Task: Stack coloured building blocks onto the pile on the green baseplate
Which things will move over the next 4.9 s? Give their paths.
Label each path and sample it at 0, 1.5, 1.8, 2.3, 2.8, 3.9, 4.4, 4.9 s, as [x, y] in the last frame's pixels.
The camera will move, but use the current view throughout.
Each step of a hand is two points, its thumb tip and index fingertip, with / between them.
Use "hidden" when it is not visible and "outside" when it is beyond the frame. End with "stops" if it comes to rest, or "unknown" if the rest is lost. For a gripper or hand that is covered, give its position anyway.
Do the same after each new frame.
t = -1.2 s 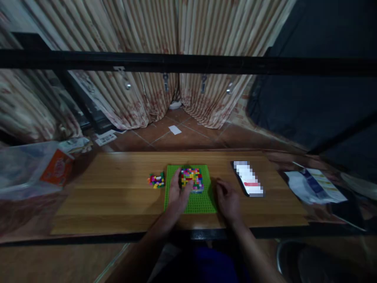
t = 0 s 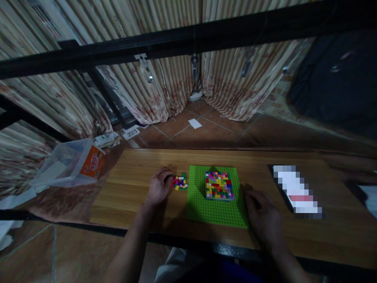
left hand: [171, 177]/[174, 175] [206, 172]/[210, 172] [207, 172]/[209, 172] [205, 173]/[206, 165] [207, 168]/[211, 169] [202, 168]/[206, 168] [165, 183]/[170, 179] [171, 185]/[173, 184]

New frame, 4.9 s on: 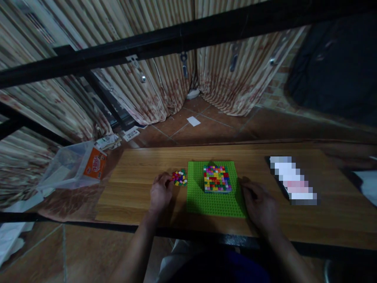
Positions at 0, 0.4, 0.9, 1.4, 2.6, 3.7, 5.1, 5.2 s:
small pink-red block: [171, 178] [174, 176] [202, 167] [208, 167] [209, 167] [208, 168] hidden hidden
left hand: [171, 181]/[173, 181] [174, 178]/[176, 175] [199, 169]/[203, 167] [207, 167]/[209, 165] [207, 168]/[209, 163] [208, 168]/[210, 167] [183, 188]/[185, 185] [186, 187]/[187, 183]

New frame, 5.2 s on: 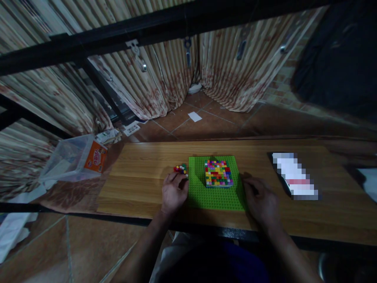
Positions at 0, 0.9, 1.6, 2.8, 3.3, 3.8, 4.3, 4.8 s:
small yellow block: [187, 176] [184, 173] [212, 161] [212, 161] [212, 161] [211, 161] [211, 162] hidden
left hand: [187, 181]/[188, 178] [192, 168]/[195, 166] [210, 161]/[214, 159] stops

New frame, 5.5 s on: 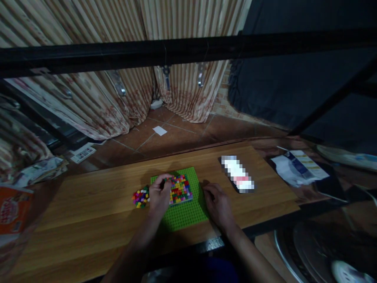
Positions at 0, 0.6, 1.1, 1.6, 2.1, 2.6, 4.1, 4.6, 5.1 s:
small green block: hidden hidden hidden hidden hidden [143, 205] [174, 178] stops
left hand: [170, 181]/[172, 179] [148, 193]/[148, 186] [137, 212]/[139, 209] [138, 211]/[143, 206] [141, 210]/[144, 207] [141, 209]/[144, 208] [173, 180]/[175, 175] stops

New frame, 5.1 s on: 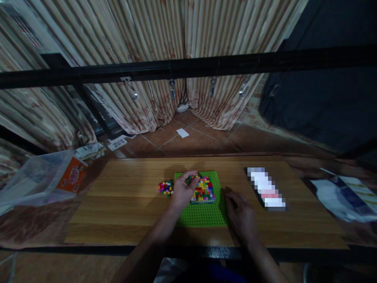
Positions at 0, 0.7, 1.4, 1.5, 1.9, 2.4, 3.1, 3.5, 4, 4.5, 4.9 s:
left hand: [197, 179]/[198, 174] [200, 172]/[201, 172] [200, 173]/[201, 170] [194, 172]/[194, 166] [169, 192]/[173, 190] [172, 193]/[175, 193] [197, 176]/[202, 175] stops

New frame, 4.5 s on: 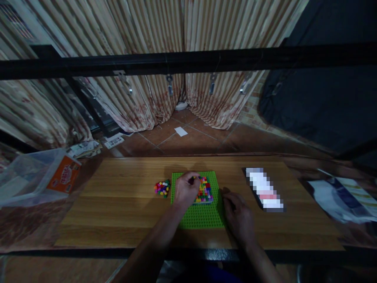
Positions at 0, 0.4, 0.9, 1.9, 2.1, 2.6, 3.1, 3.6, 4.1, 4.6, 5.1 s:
left hand: [197, 179]/[202, 177] [197, 178]/[201, 176] [198, 180]/[201, 176] [197, 180]/[202, 179] [197, 181]/[202, 180] [195, 175]/[198, 173] [193, 170]/[197, 180] [187, 171]/[195, 182] [148, 187]/[151, 184] [145, 192]/[149, 188] [146, 191]/[149, 187]
right hand: [226, 200]/[222, 198] [226, 199]/[222, 198] [227, 199]/[222, 198] [226, 200]/[222, 198] [226, 199]/[222, 198] [226, 199]/[221, 197] [226, 199]/[221, 198] [226, 202]/[224, 198] [181, 211]/[176, 208] [166, 198]/[165, 199] [163, 201]/[160, 201]

